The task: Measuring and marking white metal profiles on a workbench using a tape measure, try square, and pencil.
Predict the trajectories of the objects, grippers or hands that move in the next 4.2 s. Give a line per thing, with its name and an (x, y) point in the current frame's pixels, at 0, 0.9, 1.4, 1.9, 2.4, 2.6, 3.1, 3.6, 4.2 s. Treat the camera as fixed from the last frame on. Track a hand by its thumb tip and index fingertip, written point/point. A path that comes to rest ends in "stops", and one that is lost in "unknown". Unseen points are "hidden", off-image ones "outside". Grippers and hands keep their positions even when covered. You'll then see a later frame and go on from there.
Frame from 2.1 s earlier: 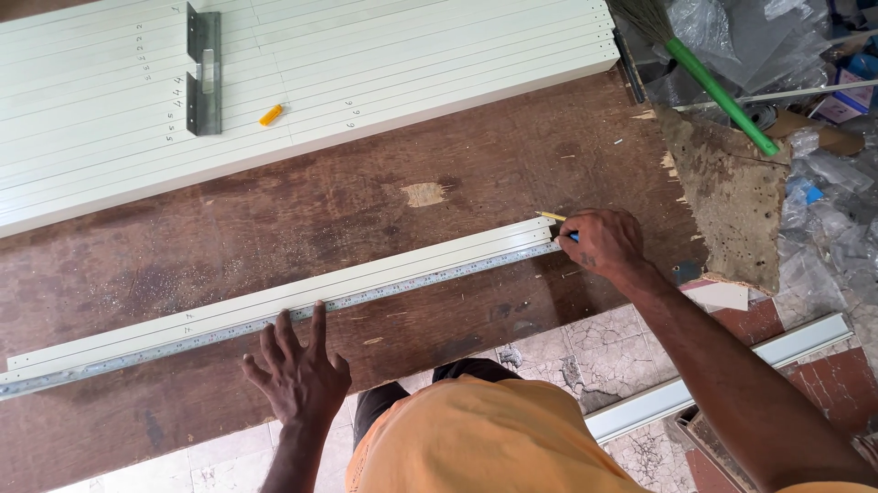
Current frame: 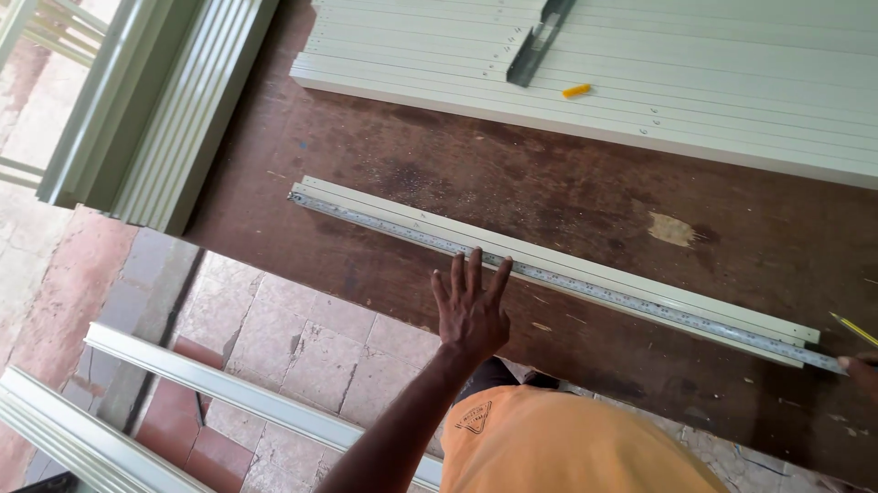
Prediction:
white and blue tape measure: (861, 366) (842, 356) (839, 347) (860, 363) stops
yellow striped pencil: (857, 330) (818, 319) (819, 312) (844, 326) stops
right hand: (839, 360)/(846, 372) (805, 351)/(815, 356) (806, 344)/(810, 340) (829, 357)/(844, 353) stops

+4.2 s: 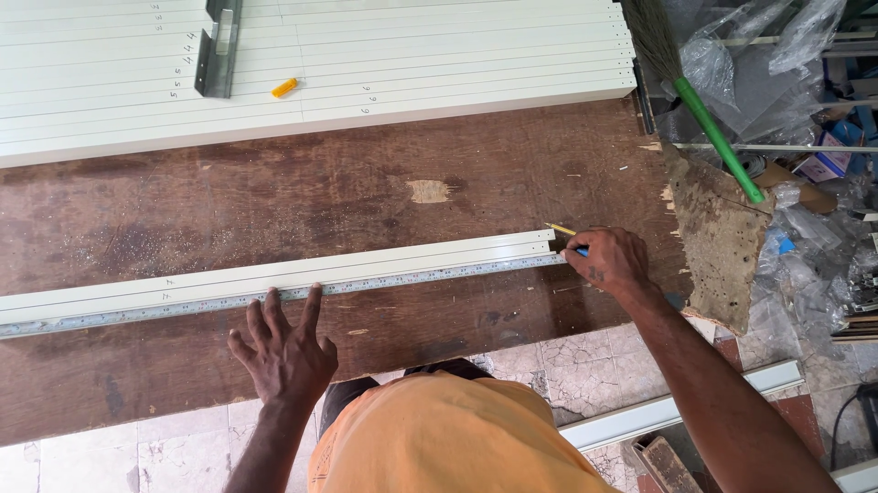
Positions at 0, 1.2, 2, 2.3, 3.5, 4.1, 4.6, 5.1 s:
white and blue tape measure: (583, 251) (576, 259) (430, 285) (333, 325) (305, 313) stops
yellow striped pencil: (564, 229) (557, 239) (411, 251) (322, 261) (308, 264) (308, 266) (307, 267) (333, 276)
left hand: (321, 345)/(314, 286) (309, 361)/(306, 298) (315, 357)/(314, 300) (319, 357)/(314, 301) (325, 350)/(317, 304) (325, 348)/(316, 305) (326, 350)/(316, 305) (323, 345)/(313, 298)
right hand: (567, 257)/(572, 249) (560, 264)/(567, 261) (417, 291)/(418, 271) (320, 316)/(308, 274) (296, 287)/(299, 290) (298, 292)/(298, 290) (297, 294)/(299, 292) (313, 277)/(313, 273)

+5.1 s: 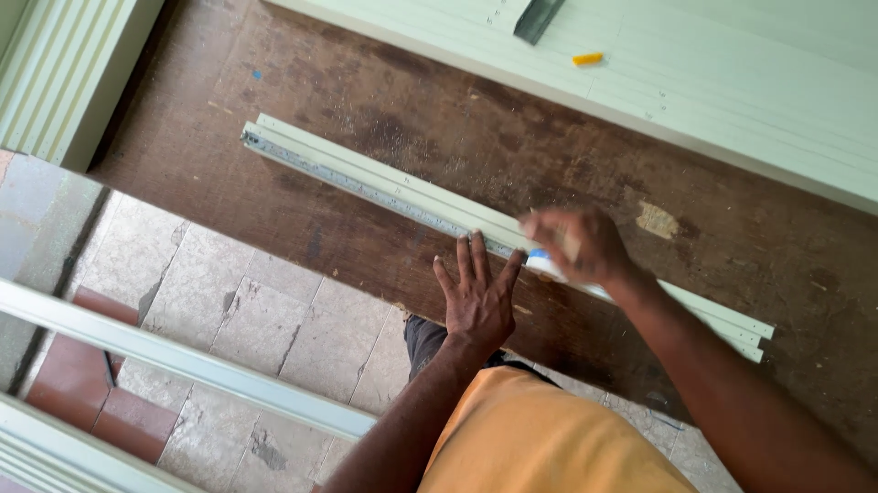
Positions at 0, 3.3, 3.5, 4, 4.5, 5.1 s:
yellow striped pencil: (547, 241) (597, 219) (551, 222) (525, 228) (587, 240) (597, 262)
gray slotted metal try square: (539, 18) (539, 18) (539, 18) (539, 18) (539, 18) outside
bunch of three white metal profiles: (491, 231) (491, 231) (519, 229) (499, 233) (505, 228) (533, 248)
left hand: (500, 295)/(515, 250) outside (235, 65)/(213, 42) (235, 118)/(259, 112) (237, 112)/(262, 105) (537, 37)/outside
right hand: (532, 233)/(528, 229) (570, 240)/(567, 216) (516, 258)/(533, 195) (502, 258)/(505, 202) (549, 272)/(568, 209) (584, 287)/(587, 240)

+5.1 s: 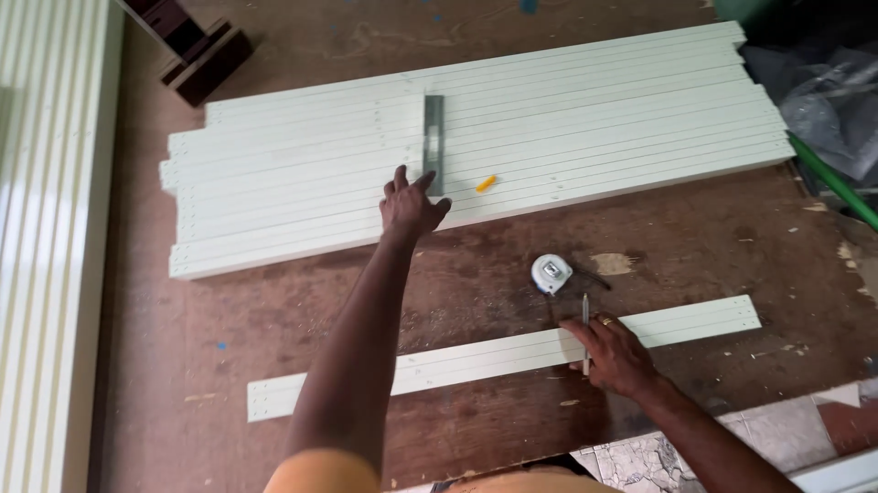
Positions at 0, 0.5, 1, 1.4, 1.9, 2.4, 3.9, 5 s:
yellow striped pencil: (586, 334) (586, 330) (595, 332) (596, 331) (596, 331) (598, 333) (555, 362) (573, 366)
gray slotted metal try square: (434, 144) (451, 305) (466, 319) (490, 312) (496, 303) (496, 302) (498, 302) (529, 393)
left hand: (441, 204)/(425, 176) (460, 346)/(464, 338) (497, 394)/(483, 338) (508, 386)/(509, 341) (512, 377)/(515, 338) (514, 375)/(517, 337) (515, 377)/(523, 337) (476, 418)/(515, 402)
right hand: (590, 359)/(567, 322) (591, 351)/(569, 315) (604, 358)/(579, 320) (605, 361)/(580, 319) (605, 361)/(579, 318) (599, 360)/(581, 319) (546, 362)/(544, 350) (554, 415)/(548, 373)

